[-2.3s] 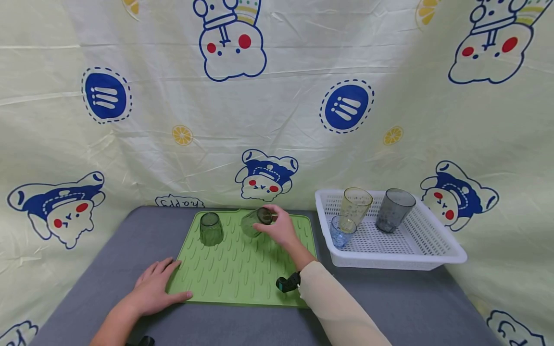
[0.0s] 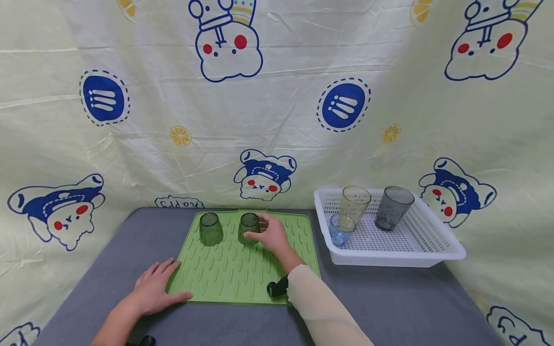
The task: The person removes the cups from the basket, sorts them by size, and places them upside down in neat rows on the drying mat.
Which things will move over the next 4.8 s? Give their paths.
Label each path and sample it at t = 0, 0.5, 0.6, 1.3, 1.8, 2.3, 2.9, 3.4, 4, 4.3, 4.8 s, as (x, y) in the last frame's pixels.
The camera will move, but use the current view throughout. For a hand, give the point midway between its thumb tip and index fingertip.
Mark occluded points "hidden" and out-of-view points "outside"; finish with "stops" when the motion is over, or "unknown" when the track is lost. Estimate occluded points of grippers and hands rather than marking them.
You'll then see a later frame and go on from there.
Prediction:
right hand: (259, 223) (259, 225) (260, 225) (274, 229) (288, 240) (317, 241) (350, 225) (357, 218) (358, 218) stops

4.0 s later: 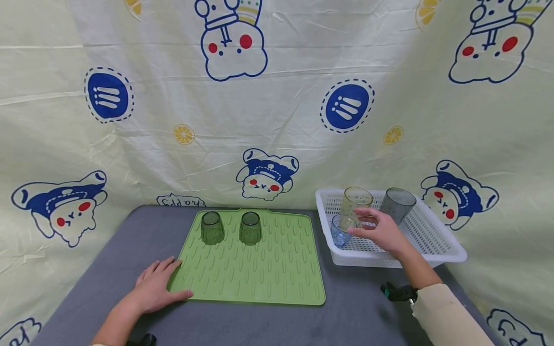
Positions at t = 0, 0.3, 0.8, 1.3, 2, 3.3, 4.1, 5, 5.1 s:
right hand: (360, 219) (360, 220) (359, 223) (359, 226) (357, 228) (354, 229) (354, 223) (344, 223) (342, 224)

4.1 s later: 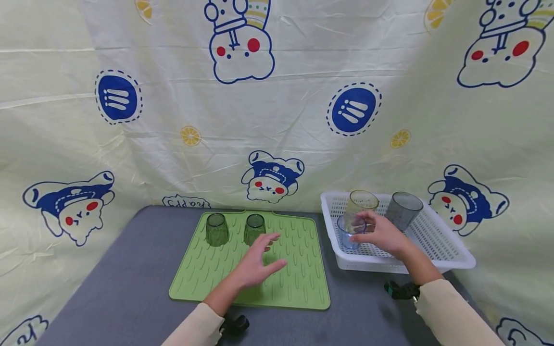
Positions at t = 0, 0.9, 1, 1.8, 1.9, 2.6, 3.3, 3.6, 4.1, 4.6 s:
small blue glass cup: (351, 232) (342, 229) (340, 231) (328, 246) (327, 247) (321, 252) (313, 253) (309, 255) (302, 254) (293, 251)
left hand: (294, 245) (309, 244) (309, 244) (315, 245) (317, 246) (320, 248) (310, 250) (307, 252) (298, 250) (277, 256)
right hand: (359, 227) (350, 227) (348, 228) (333, 243) (332, 244) (325, 249) (327, 249) (325, 252) (317, 250) (308, 247)

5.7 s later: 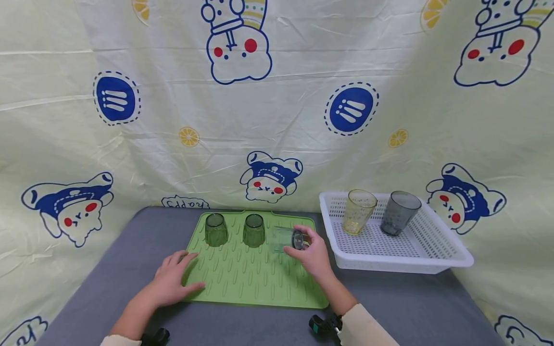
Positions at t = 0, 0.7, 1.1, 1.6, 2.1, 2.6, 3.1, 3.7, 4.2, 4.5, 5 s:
small blue glass cup: (287, 240) (284, 234) (285, 231) (287, 228) (289, 228) (291, 230) stops
left hand: (214, 266) (203, 273) stops
right hand: (298, 235) (295, 228) (298, 223) (297, 219) (298, 218) (300, 219) stops

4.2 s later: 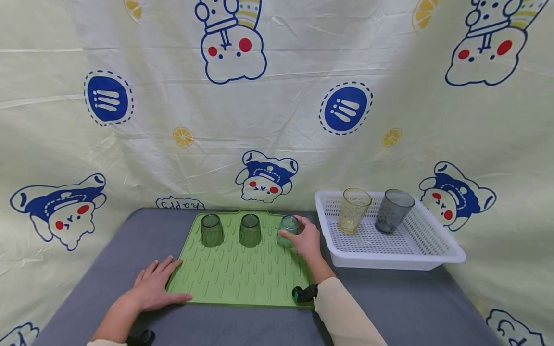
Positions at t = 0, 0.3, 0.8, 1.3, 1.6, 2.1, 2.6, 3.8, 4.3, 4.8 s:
right hand: (296, 222) (296, 222) (297, 221) (300, 225) (302, 229) (305, 240) (312, 254) (382, 226) (404, 200) (412, 193)

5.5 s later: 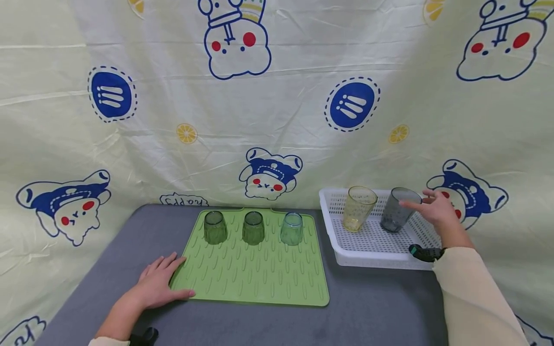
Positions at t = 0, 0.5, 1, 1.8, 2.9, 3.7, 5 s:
large gray glass cup: (399, 210) (399, 210) (399, 209) (400, 208) (396, 207) (372, 217) (326, 242)
right hand: (422, 195) (419, 202) (414, 205) (410, 205) (403, 198) (380, 208) (334, 237)

